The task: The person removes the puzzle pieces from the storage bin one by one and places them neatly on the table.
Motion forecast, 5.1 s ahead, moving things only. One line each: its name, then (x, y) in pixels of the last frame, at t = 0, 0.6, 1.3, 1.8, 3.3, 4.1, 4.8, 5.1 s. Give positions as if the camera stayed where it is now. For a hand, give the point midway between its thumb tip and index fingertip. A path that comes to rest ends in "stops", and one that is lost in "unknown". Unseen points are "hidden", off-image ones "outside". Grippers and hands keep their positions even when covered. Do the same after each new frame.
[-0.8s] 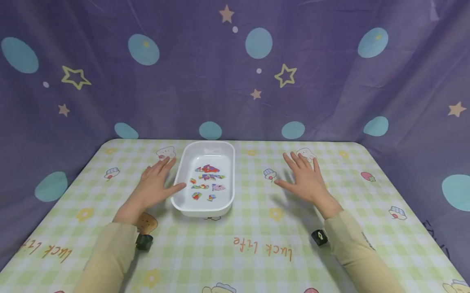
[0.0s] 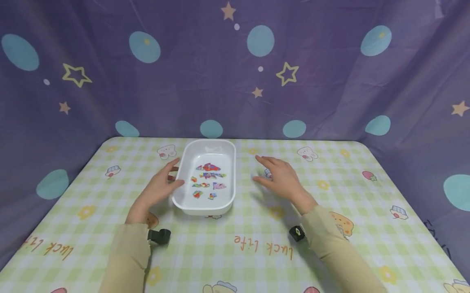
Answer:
pink and purple triangular puzzle piece: (219, 186) (219, 186) (219, 186) (219, 186) (215, 184) (216, 170) (237, 154) (247, 154)
right hand: (250, 167) (233, 167) (208, 177) (207, 184) (211, 187) (210, 171) (229, 154) (238, 153)

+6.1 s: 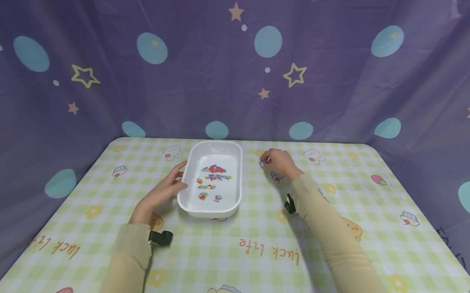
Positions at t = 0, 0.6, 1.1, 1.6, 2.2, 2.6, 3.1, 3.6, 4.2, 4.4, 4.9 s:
right hand: (256, 163) (256, 165) (256, 164) (246, 161) (225, 167) (212, 185) (209, 198) stops

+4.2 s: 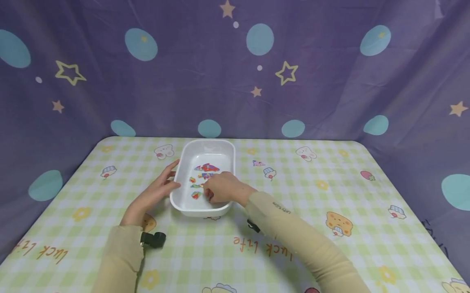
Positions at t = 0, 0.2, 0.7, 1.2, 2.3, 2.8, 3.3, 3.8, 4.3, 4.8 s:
small blue and red puzzle piece: (210, 196) (210, 196) (209, 195) (209, 195) (221, 173) (239, 166) (260, 164) (266, 163) stops
right hand: (205, 200) (205, 199) (205, 197) (202, 196) (216, 174) (234, 165) (253, 164) (261, 164) stops

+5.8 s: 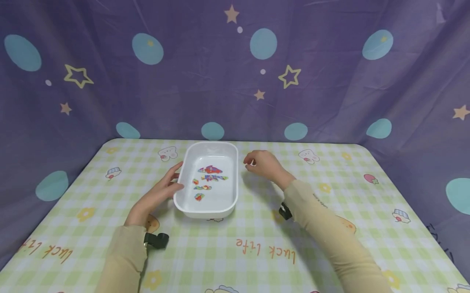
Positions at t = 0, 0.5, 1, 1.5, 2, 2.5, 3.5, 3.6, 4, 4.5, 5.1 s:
red and green puzzle piece: (199, 197) (199, 197) (199, 197) (199, 197) (198, 197) (198, 197) (208, 183) (211, 181) (224, 169) (247, 162) (272, 162)
right hand: (240, 164) (225, 168) (202, 182) (193, 195) (193, 200) (193, 199) (205, 184) (207, 181) (220, 169) (242, 162) (266, 163)

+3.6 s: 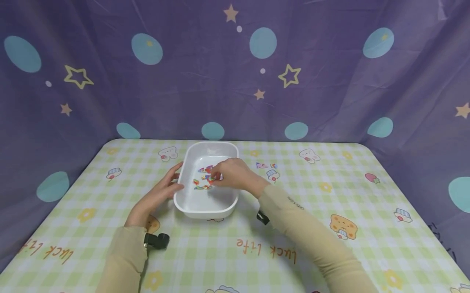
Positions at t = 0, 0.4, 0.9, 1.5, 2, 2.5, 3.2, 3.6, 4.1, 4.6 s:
red and green puzzle piece: (211, 181) (224, 169) (247, 162) (272, 162) (282, 164) stops
right hand: (207, 181) (220, 169) (242, 162) (266, 162) (277, 164) (278, 167) (280, 166) (273, 164) (253, 163) (231, 162)

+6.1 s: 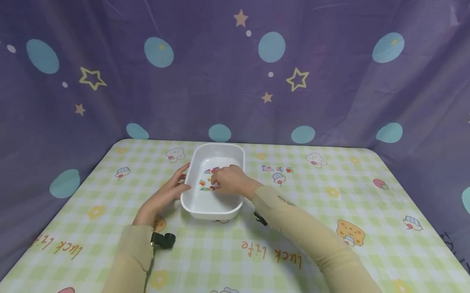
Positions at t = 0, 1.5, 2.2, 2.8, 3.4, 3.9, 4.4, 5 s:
small orange multicolored puzzle piece: (213, 188) (211, 190) (218, 181) (238, 168) (269, 165) (288, 166) (296, 169) (299, 170)
right hand: (209, 188) (210, 192) (215, 183) (234, 168) (263, 164) (281, 166) (292, 168) (293, 170)

